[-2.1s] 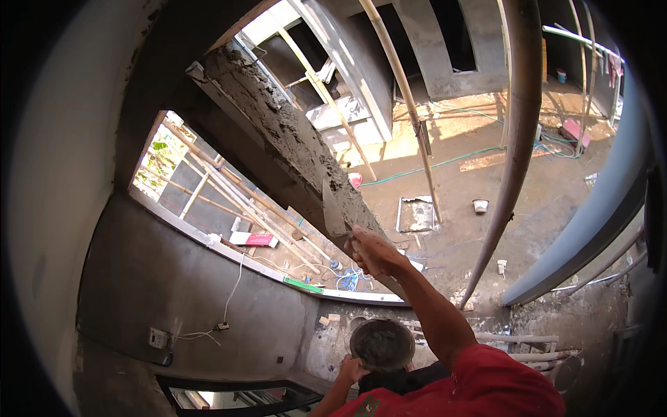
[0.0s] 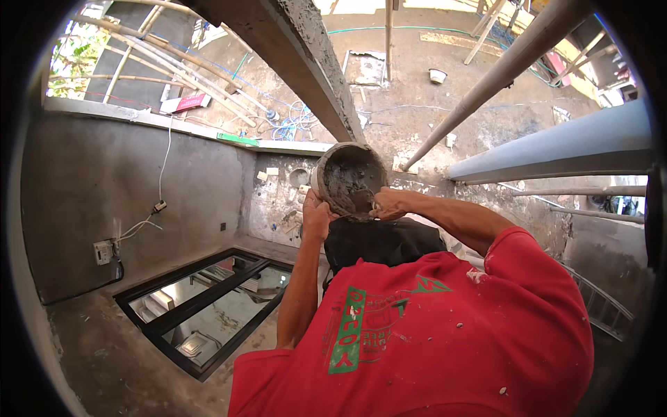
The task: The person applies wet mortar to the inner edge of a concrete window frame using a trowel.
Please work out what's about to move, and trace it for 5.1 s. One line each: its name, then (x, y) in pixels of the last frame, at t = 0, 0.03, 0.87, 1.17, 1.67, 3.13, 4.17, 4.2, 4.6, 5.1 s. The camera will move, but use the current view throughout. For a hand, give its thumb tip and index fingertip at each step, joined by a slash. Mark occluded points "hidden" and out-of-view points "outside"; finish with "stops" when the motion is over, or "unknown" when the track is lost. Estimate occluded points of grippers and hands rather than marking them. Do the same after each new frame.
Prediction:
pointed steel trowel with wooden handle: (363, 201) (363, 203) (347, 135) outside hidden outside outside (302, 4) (391, 167) (382, 164)
small round mortar bucket: (350, 180) (351, 180) (338, 170) (344, 171) (322, 193) (330, 188) (327, 191) (328, 190) (338, 186) (361, 169)
left hand: (329, 206)/(324, 192) (329, 204)/(324, 191) (324, 190)/(319, 183) (317, 196)/(311, 185) (320, 228)/(315, 222) (322, 225)/(315, 219) (319, 226)/(312, 221) (320, 225)/(313, 220) (316, 210)/(311, 198) (326, 191)/(325, 176)
right hand: (376, 214)/(390, 211) (374, 217)/(391, 213) (383, 160)/(369, 162) (411, 15)/outside outside outside outside/(327, 25) (334, 17)/(334, 44) (398, 181)/(401, 190) (394, 169)/(396, 168)

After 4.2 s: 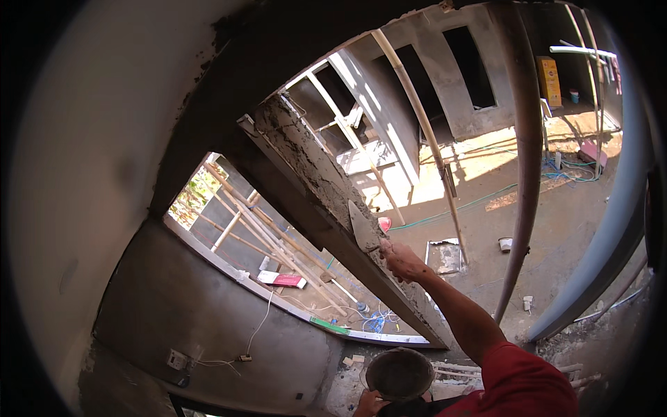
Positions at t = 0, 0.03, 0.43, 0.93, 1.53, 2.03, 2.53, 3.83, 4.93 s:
pointed steel trowel with wooden handle: (366, 232) (371, 245) (449, 351) (442, 350) (424, 369) (415, 249) (355, 239) (319, 211) (387, 291)
small round mortar bucket: (399, 375) (400, 375) (408, 371) (422, 356) (411, 349) (399, 358) (367, 389) (358, 396) (375, 378)
left hand: (389, 402)/(384, 398) (390, 402)/(385, 398) (387, 389)/(385, 380) (393, 374)/(394, 363) (387, 372)/(384, 360) (378, 375)/(372, 370) (369, 409)/(354, 405) outside/(349, 416) (367, 405)/(354, 399)
right hand: (384, 242)/(388, 259) (391, 254)/(394, 272) (454, 361)/(459, 368) (451, 352)/(453, 351) (437, 377)/(457, 377) (427, 290)/(412, 287) (363, 268)/(367, 250) (343, 211)/(342, 234) (395, 301)/(395, 319)

